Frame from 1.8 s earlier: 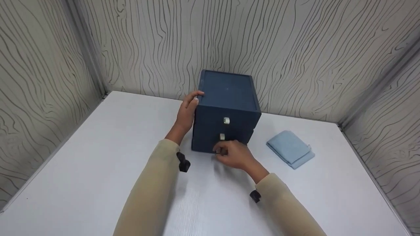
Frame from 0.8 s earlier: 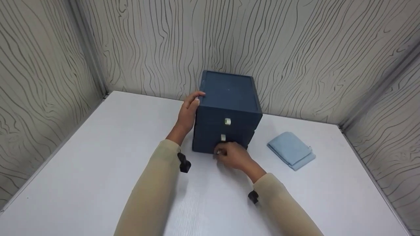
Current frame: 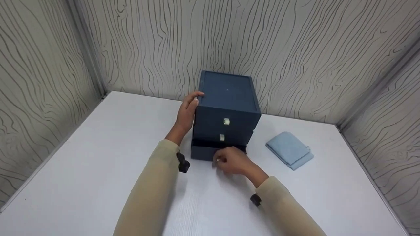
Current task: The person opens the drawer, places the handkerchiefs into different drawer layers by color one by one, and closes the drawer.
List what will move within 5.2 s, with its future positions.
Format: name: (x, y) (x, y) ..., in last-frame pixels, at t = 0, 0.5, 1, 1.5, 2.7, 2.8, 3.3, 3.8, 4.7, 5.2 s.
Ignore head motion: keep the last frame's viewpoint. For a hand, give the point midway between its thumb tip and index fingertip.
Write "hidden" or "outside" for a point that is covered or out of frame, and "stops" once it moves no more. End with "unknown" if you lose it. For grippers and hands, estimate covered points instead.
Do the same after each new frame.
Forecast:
dark blue drawer with white pull tab: (211, 151) (213, 153) (214, 155) (217, 159) (218, 165) stops
right hand: (222, 170) (222, 172) (222, 177) (223, 185) (224, 197) (223, 198) (219, 201) (234, 176) (268, 147) (272, 144)

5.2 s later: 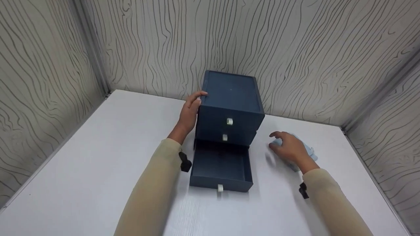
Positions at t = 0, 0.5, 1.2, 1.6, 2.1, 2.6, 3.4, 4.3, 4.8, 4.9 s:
folded light blue handkerchief: (300, 147) (298, 146) (298, 146) (298, 146) (296, 148) (292, 152) (296, 149) (286, 150) (273, 158) (270, 160)
right hand: (275, 146) (276, 151) (275, 152) (277, 151) (283, 150) (288, 148) (300, 146) (303, 150) (290, 158) (287, 161)

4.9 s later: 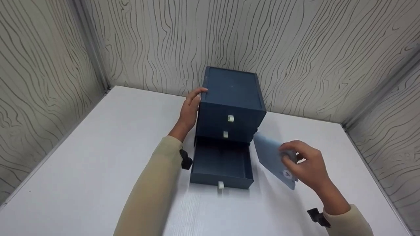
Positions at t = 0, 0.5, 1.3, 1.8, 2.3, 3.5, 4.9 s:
folded light blue handkerchief: (274, 159) (254, 155) (224, 152) (216, 156) (212, 158) (210, 153) (217, 156)
right hand: (288, 158) (270, 158) (235, 155) (223, 162) (220, 162) (214, 160) (223, 185)

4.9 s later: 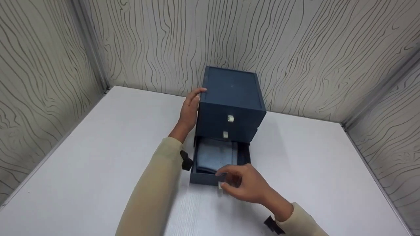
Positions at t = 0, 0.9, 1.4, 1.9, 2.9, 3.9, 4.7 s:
dark blue drawer with white pull tab: (219, 170) (221, 171) (221, 168) (220, 167) (219, 162) (214, 153) (213, 147)
folded light blue handkerchief: (216, 155) (216, 155) (217, 155) (216, 152) (217, 149) (214, 144) hidden
right hand: (223, 185) (222, 197) (223, 192) (224, 190) (225, 182) (225, 170) (225, 161)

